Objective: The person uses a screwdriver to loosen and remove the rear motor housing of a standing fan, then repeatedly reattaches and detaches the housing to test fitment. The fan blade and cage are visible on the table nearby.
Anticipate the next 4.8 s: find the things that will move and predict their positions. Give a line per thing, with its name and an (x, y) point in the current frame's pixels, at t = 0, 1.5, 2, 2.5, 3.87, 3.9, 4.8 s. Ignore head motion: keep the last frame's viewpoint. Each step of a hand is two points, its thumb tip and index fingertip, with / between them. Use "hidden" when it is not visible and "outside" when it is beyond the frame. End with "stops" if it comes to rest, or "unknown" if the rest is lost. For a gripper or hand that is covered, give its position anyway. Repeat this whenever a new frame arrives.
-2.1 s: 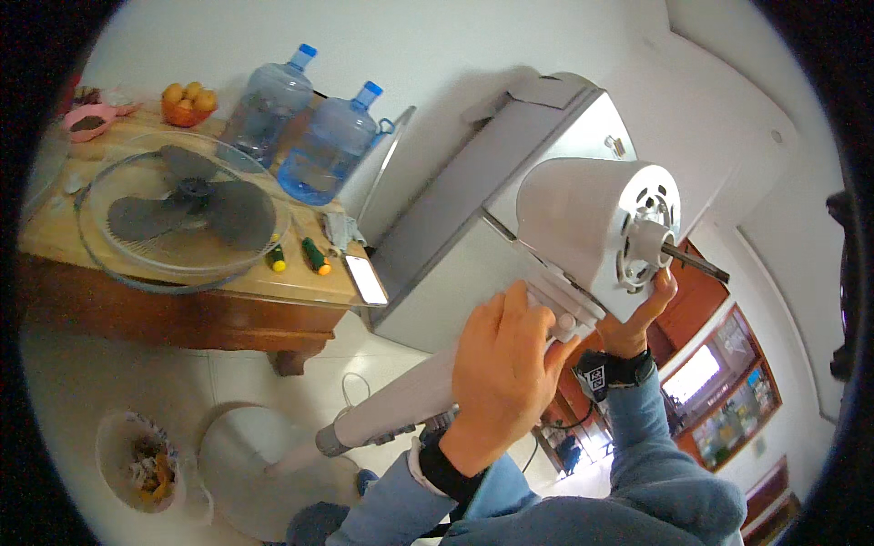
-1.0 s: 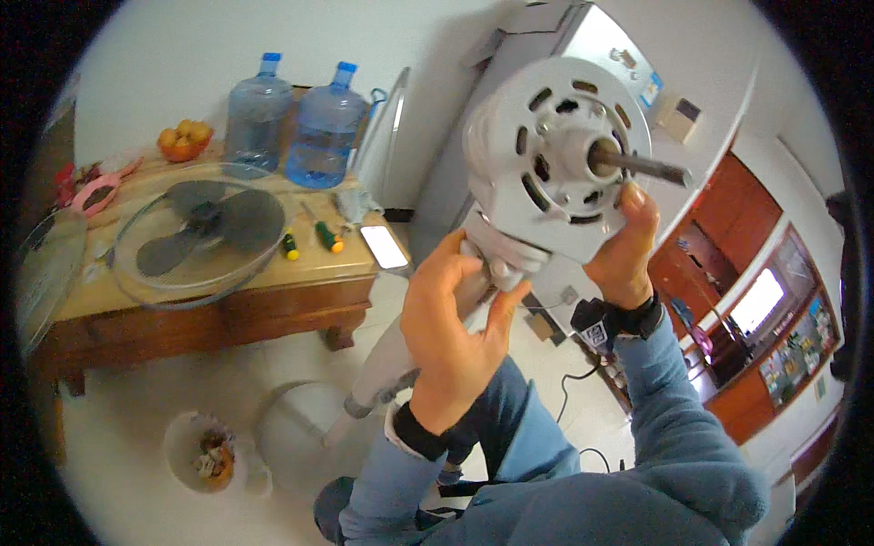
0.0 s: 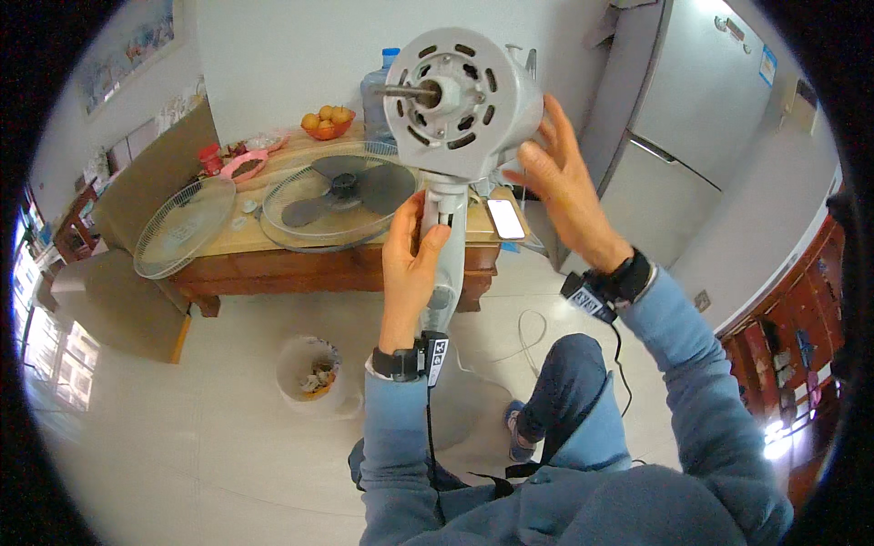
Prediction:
white standing fan without blades: (448, 175) (369, 199) (383, 178) (409, 172) (406, 171) (406, 171) (421, 168)
left hand: (444, 224)/(426, 191) (411, 224)/(388, 204) (423, 206)/(396, 195) (444, 205)/(412, 193) (469, 197)/(414, 149) (470, 197)/(411, 148) (464, 210)/(399, 134)
right hand: (517, 156)/(540, 104) (409, 301)/(400, 265) (422, 278)/(411, 239) (433, 269)/(428, 237) (424, 273)/(427, 242) (423, 274)/(427, 244) (430, 275)/(436, 242)

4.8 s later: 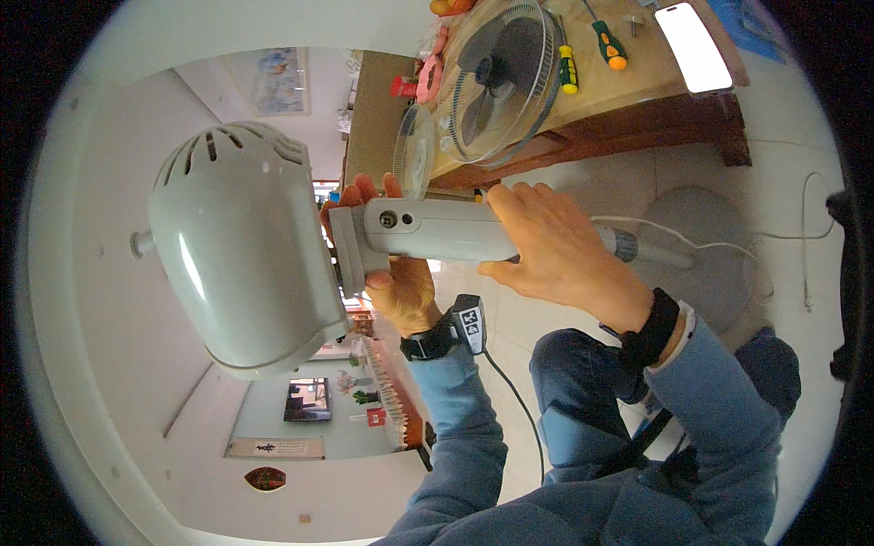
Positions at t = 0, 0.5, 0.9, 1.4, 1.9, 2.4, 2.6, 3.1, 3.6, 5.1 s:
white standing fan without blades: (348, 239) (405, 209) (452, 162) (388, 197) (375, 199) (379, 142) (395, 126) (392, 132) (393, 113) (364, 154)
left hand: (379, 284)/(327, 205) (414, 250)/(389, 176) (463, 185)/(435, 143) (483, 218)/(429, 150) (565, 236)/(557, 198) (553, 220)/(556, 197) (538, 225)/(549, 206) (547, 223)/(555, 212) (538, 231)/(550, 218) (549, 231)/(557, 220)
right hand: (491, 262)/(500, 208) (506, 251)/(514, 193) (516, 177)/(511, 93) (282, 272)/(174, 111) (244, 292)/(156, 133) (232, 248)/(195, 94) (391, 203)/(369, 64) (438, 173)/(451, 138) (445, 155)/(458, 121) (327, 235)/(334, 94)

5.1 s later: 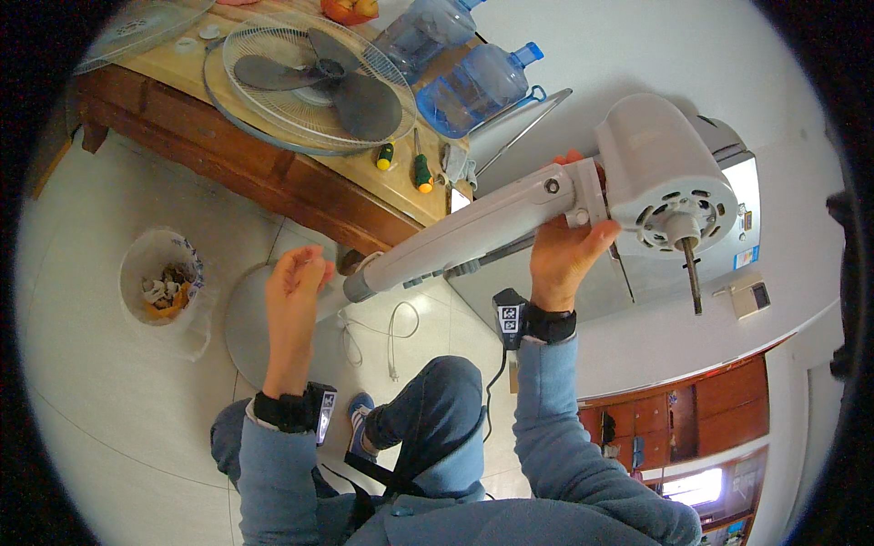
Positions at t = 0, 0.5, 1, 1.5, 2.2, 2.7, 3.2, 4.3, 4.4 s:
white standing fan without blades: (584, 188) (583, 188) (579, 184) (581, 183) (577, 187) (575, 164) (561, 174) (502, 138) (506, 140)
left hand: (318, 257)/(320, 251) (317, 257)/(320, 253) (318, 258)/(320, 254) (317, 257)/(319, 250) (314, 258)/(317, 251) (316, 260)/(317, 253) (311, 253)/(311, 244) (574, 198)/(521, 112) (576, 200)/(522, 111)
right hand: (620, 224)/(595, 161) (622, 233)/(589, 154) (624, 237)/(573, 148) (597, 227)/(543, 148) (594, 232)/(542, 142) (602, 208)/(531, 149) (586, 215)/(512, 147) (432, 226)/(433, 184) (436, 229)/(436, 186)

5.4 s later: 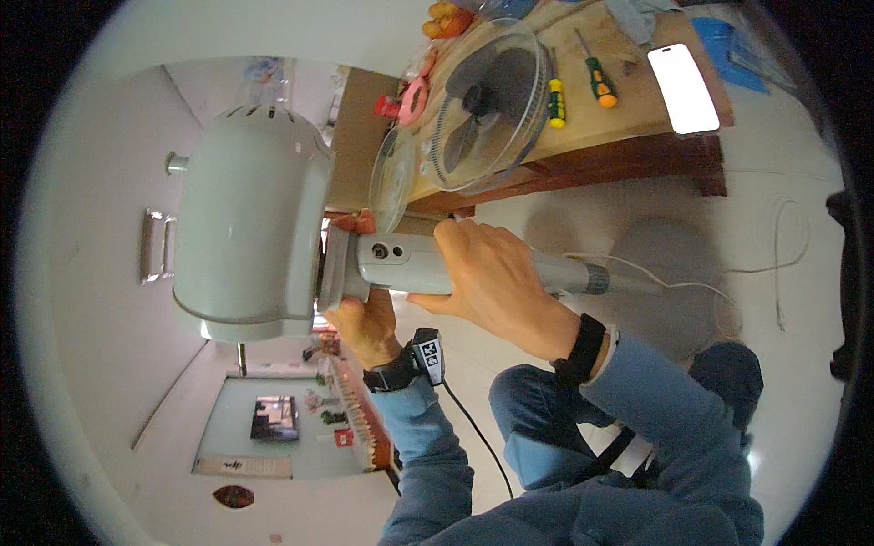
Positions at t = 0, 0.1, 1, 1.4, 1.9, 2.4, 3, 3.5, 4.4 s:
white standing fan without blades: (339, 259) (336, 259) (362, 249) (363, 252) (369, 251) (349, 254) (329, 254) (348, 255) (340, 246)
left hand: (358, 302)/(327, 223) (358, 300)/(327, 224) (320, 300)/(328, 202) (315, 323)/(326, 211) (358, 314)/(345, 195) (361, 301)/(343, 201) (360, 248)/(342, 208) (360, 292)/(334, 198) (309, 289)/(329, 208)
right hand: (420, 293)/(448, 246) (418, 292)/(448, 247) (426, 281)/(453, 226) (432, 280)/(453, 224) (430, 283)/(459, 227) (423, 286)/(453, 233) (415, 287)/(443, 240) (426, 287)/(452, 236) (424, 286)/(450, 237)

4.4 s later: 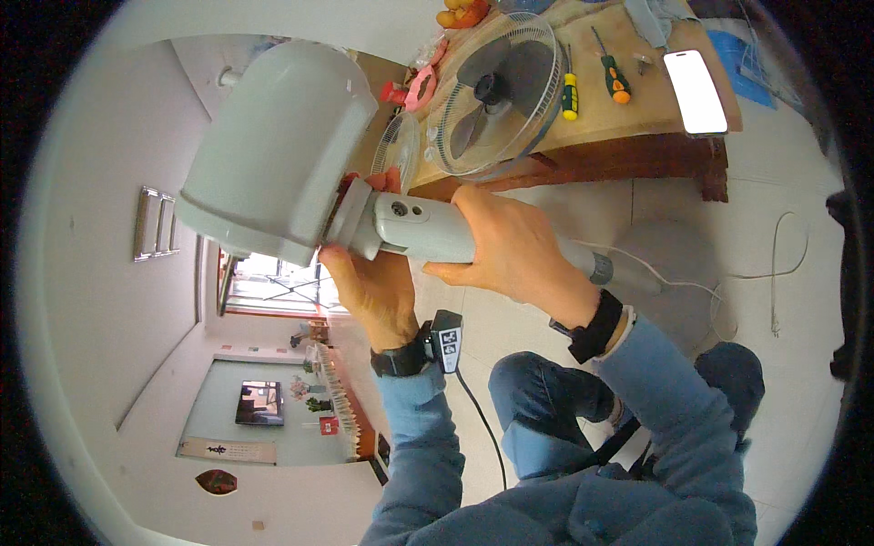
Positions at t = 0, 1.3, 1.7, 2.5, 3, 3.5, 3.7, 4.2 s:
white standing fan without blades: (352, 216) (401, 147) (411, 126) (420, 125) (400, 112) (405, 107) (402, 116) (415, 112)
left hand: (320, 255)/(343, 175) (467, 171)/(438, 115) (488, 148)/(452, 109) (505, 153)/(463, 102) (502, 161)/(472, 129) (510, 177)/(472, 132) (510, 180)/(471, 134) (502, 187)/(464, 124)
right hand: (436, 264)/(465, 215) (229, 169)/(282, 28) (235, 116)/(287, 64) (240, 108)/(291, 68) (384, 181)/(417, 131) (406, 164)/(401, 112) (393, 177)/(396, 123) (430, 185)/(454, 140)

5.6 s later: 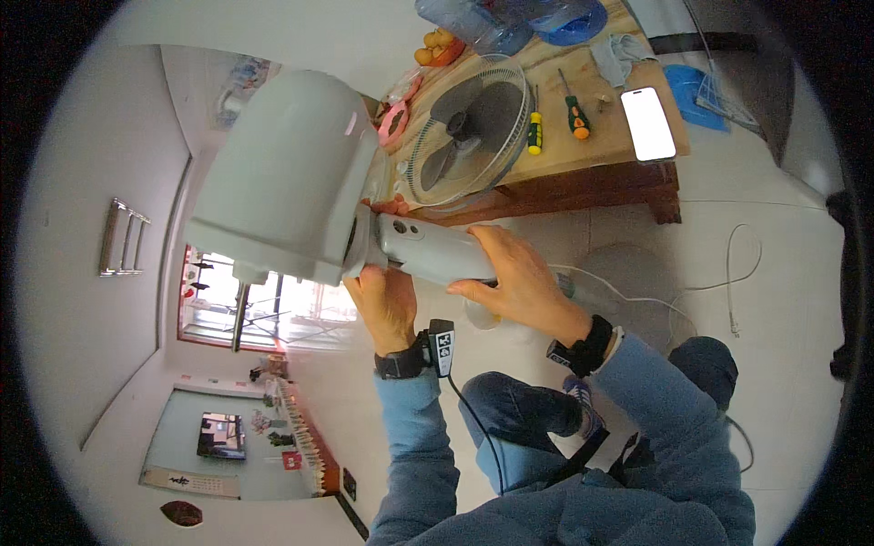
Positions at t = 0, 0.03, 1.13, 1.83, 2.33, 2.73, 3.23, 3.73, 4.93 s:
white standing fan without blades: (361, 235) (359, 238) (381, 234) (422, 217) (407, 240) (406, 228) (396, 211) (403, 199) (409, 226)
left hand: (373, 269)/(360, 202) (373, 269)/(358, 204) (395, 269)/(373, 199) (450, 227)/(428, 170) (445, 244)/(399, 178) (421, 256)/(383, 189) (413, 290)/(371, 186) (400, 305)/(356, 199) (412, 305)/(356, 223)
right hand: (452, 290)/(472, 235) (451, 290)/(472, 236) (455, 279)/(466, 216) (386, 286)/(418, 109) (302, 295)/(305, 98) (314, 217)/(328, 86) (250, 248)/(297, 77) (202, 347)/(196, 36) (176, 378)/(186, 64)

